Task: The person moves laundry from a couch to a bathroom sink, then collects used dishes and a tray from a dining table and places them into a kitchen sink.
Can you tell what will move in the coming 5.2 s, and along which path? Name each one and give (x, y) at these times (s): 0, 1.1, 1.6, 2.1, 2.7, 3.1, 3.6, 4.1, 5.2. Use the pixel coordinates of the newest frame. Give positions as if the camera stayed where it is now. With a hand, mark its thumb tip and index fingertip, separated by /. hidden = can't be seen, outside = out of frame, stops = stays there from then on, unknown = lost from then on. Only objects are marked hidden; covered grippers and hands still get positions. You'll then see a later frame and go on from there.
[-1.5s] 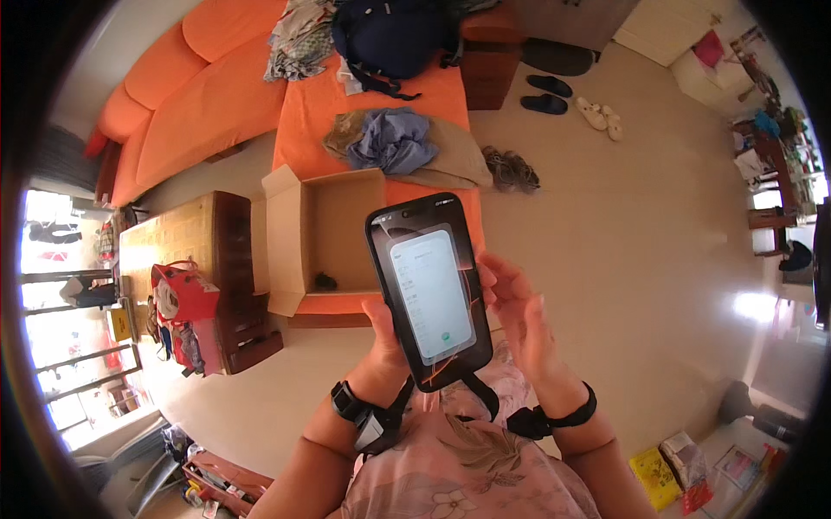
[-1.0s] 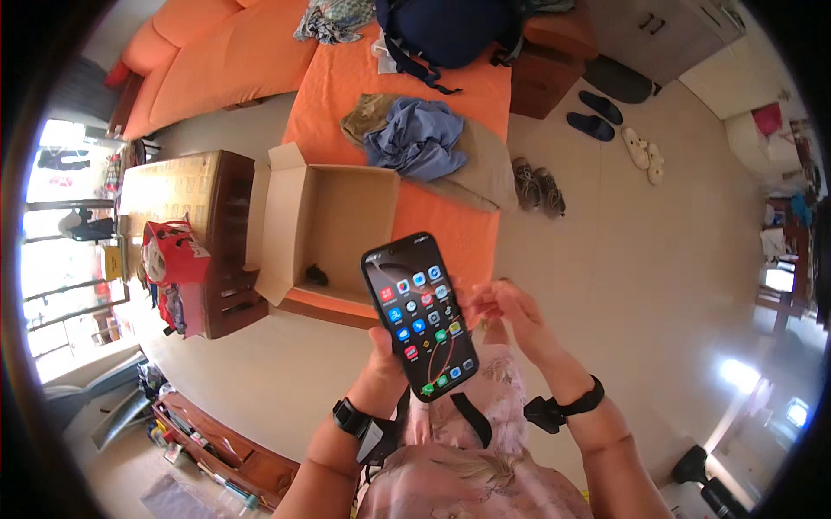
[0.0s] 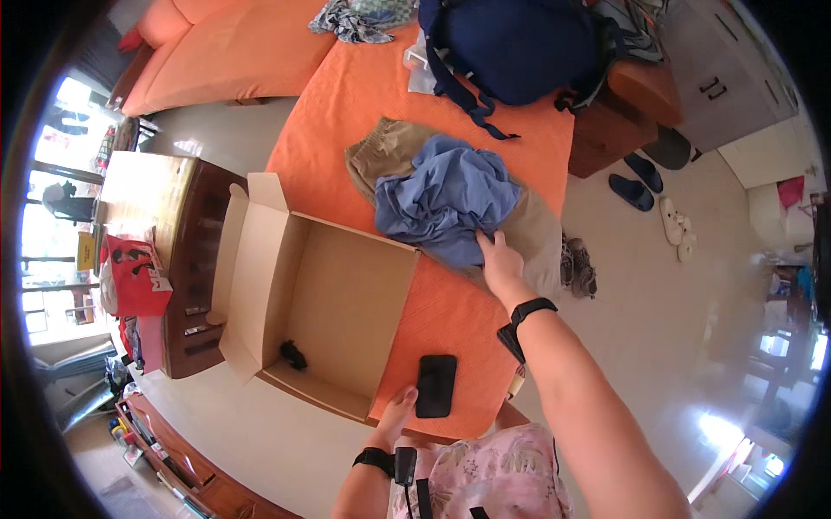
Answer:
bundle of blue and khaki clothes: (444, 201) (686, 392) (716, 359) (671, 210) (732, 165) (772, 131) (750, 82) hidden (712, 2)
pale blue garment: hidden outside outside outside outside outside outside outside (701, 40)
navy blue backpack: (513, 49) (513, 49) (513, 49) (513, 49) (513, 49) (513, 49) (513, 49) (513, 49) (504, 28)
left hand: (413, 391)/(420, 389) (640, 410)/(634, 403) (643, 353)/(637, 356) (622, 187)/(631, 196) (705, 158)/(701, 166) (777, 177)/(766, 177) outside outside (483, 30)/(477, 30)
right hand: (486, 264)/(480, 232) (676, 428)/(667, 401) (708, 426)/(694, 394) (741, 304)/(723, 283) (776, 264)/(771, 213) (770, 200)/(754, 159) (760, 141)/(751, 140) (763, 81)/(746, 54) (747, 73)/(731, 67)

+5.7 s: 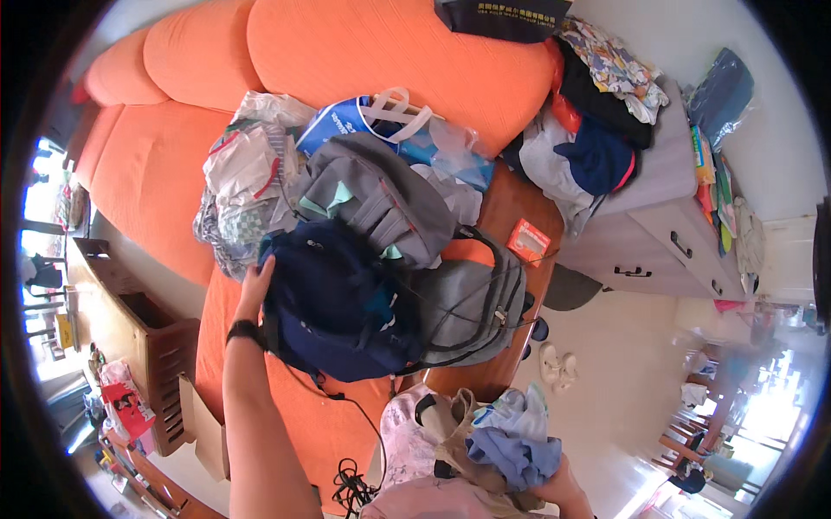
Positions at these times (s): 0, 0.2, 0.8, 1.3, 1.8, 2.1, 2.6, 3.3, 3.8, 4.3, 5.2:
bundle of blue and khaki clothes: (503, 452) (498, 455) (485, 447) (473, 454) (493, 458) (503, 453) (597, 476) outside outside outside outside
pale blue garment: (517, 411) (510, 413) (503, 410) (494, 414) (517, 421) (541, 425) (650, 437) hidden hidden hidden hidden
navy blue backpack: (340, 301) (346, 301) (338, 353) (306, 380) (358, 335) (385, 339) (433, 374) hidden hidden hidden hidden
left hand: (271, 259)/(262, 263) (288, 240)/(280, 246) (271, 381)/(255, 347) (270, 420)/(255, 390) (407, 371)/(399, 366) (386, 395)/(382, 386) (425, 396)/(429, 378) outside (573, 492)/(570, 483) (626, 496)/(623, 493) (646, 500)/(643, 498)
right hand: (519, 480)/(526, 453) (510, 481)/(518, 454) (504, 480)/(513, 444) (495, 484)/(505, 442) (505, 488)/(521, 450) (509, 485)/(528, 452) (580, 501)/(603, 487) outside outside outside outside

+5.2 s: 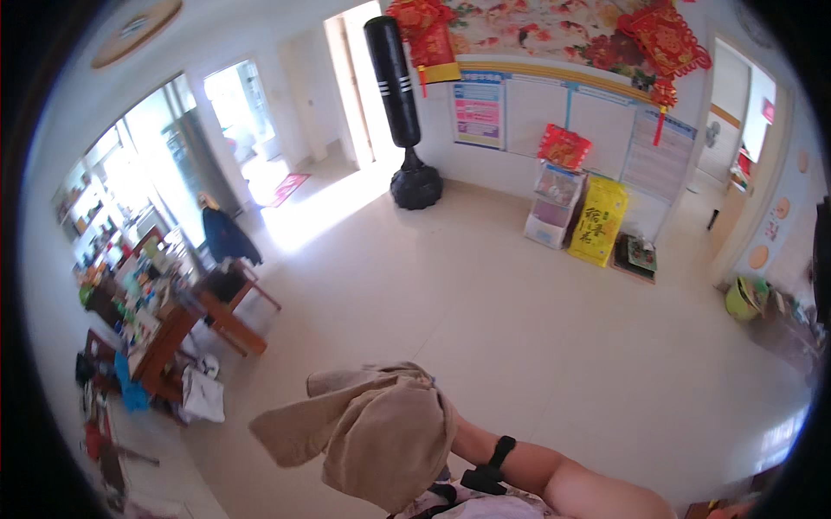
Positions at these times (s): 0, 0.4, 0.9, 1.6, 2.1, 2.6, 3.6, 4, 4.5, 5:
bundle of blue and khaki clothes: (374, 432) (464, 340) (363, 223) (306, 206) (312, 165) (263, 167) (266, 150) (251, 154) (250, 155) (256, 148)
left hand: (397, 512)/(394, 500) (311, 419)/(312, 414) (323, 297)/(328, 297) (284, 228)/(288, 227) (267, 200)/(269, 202) (249, 198)/(246, 203) (244, 181)/(244, 185) (232, 172)/(231, 175) (235, 174)/(234, 178) (246, 157)/(246, 160)
right hand: (411, 383)/(393, 388) (480, 316)/(465, 314) (376, 209)/(368, 215) (323, 183)/(321, 195) (318, 152)/(317, 160) (269, 156)/(267, 165) (269, 143)/(267, 149) (257, 147)/(253, 153) (254, 149)/(251, 155) (259, 144)/(258, 149)

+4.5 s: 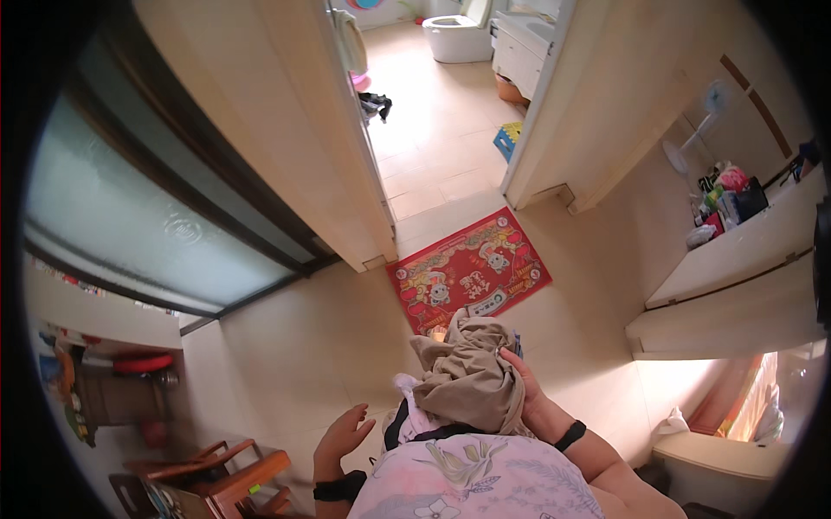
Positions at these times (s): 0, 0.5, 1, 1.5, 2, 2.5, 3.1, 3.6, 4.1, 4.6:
bundle of blue and khaki clothes: (471, 372) (479, 317) (493, 199) (487, 117) (487, 107) (528, 104) (473, 82) (502, 69) stops
pale blue garment: hidden hidden hidden (475, 12) (483, 22) (488, 29) (464, 13) (501, 6) (526, 41) (526, 41)
left hand: (373, 421)/(365, 404) (437, 276)/(431, 268) (450, 115)/(458, 123) (422, 52)/(428, 58) (453, 32)/(454, 36) (483, 5)/(489, 13) outside/(472, 6) outside (516, 27)/(525, 21) (514, 33)/(523, 26)
right hand: (503, 347)/(474, 353) (525, 247)/(505, 256) (512, 92)/(501, 95) (482, 22)/(480, 10) (505, 22)/(503, 26) (504, 20)/(500, 26) (490, 12)/(489, 19) (521, 6)/(518, 13) (540, 43)/(542, 47) (548, 79)/(557, 81)

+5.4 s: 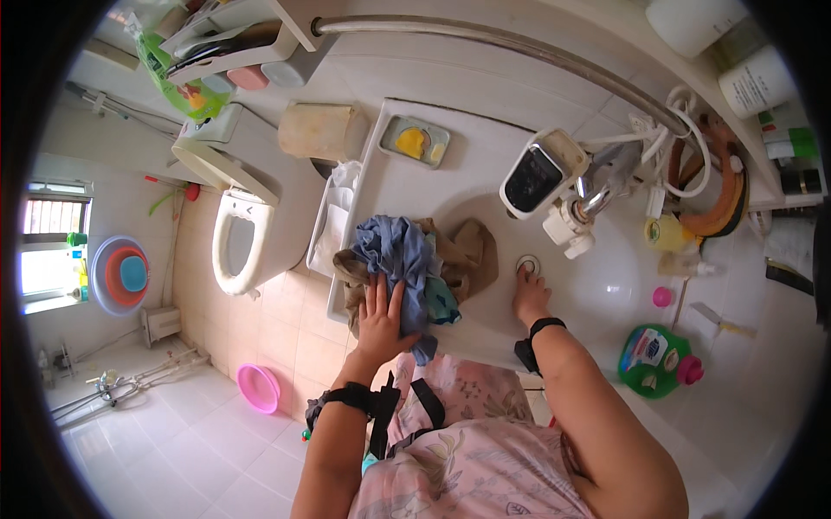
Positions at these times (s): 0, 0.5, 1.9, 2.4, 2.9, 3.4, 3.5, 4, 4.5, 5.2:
bundle of blue and khaki clothes: (406, 272) (400, 262) (574, 169) (574, 169) (574, 169) hidden hidden hidden hidden hidden
left hand: (414, 334)/(399, 282) (387, 304)/(369, 280) (327, 477)/(332, 468) (350, 464)/(353, 458) (446, 432)/(457, 422) (525, 465)/(530, 457) (529, 467)/(534, 460) (571, 491)/(573, 483) (585, 505)/(587, 498) (605, 509)/(602, 507)
right hand: (521, 291)/(525, 266) (413, 302)/(426, 256) (489, 305)/(487, 300) (272, 321)/(276, 319) (286, 395)/(286, 392) (431, 491)/(430, 487) (426, 489)/(424, 484) outside (481, 517)/(479, 515) (549, 518)/(545, 515)

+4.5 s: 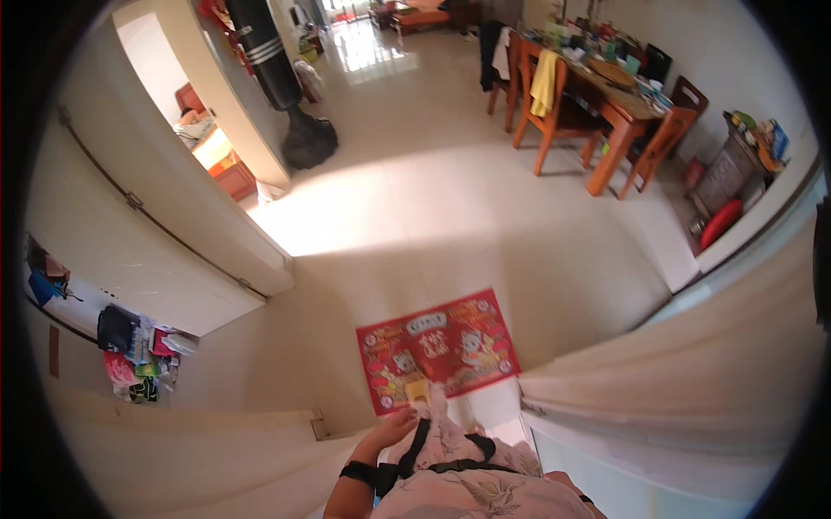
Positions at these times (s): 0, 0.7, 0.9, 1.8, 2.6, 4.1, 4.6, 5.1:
left hand: (416, 423)/(415, 412) (447, 298)/(450, 298) (497, 257)/(501, 255) (595, 161)/(594, 163) (674, 120)/(677, 130) (680, 113)/(677, 113) (690, 117)/(687, 116) (689, 118)/(686, 118)
right hand: (543, 472)/(541, 475) (515, 361)/(516, 363) (560, 295)/(557, 300) (649, 285)/(644, 289) (719, 227)/(716, 228) (668, 95)/(671, 98) (630, 92)/(630, 97) (634, 85)/(635, 88)

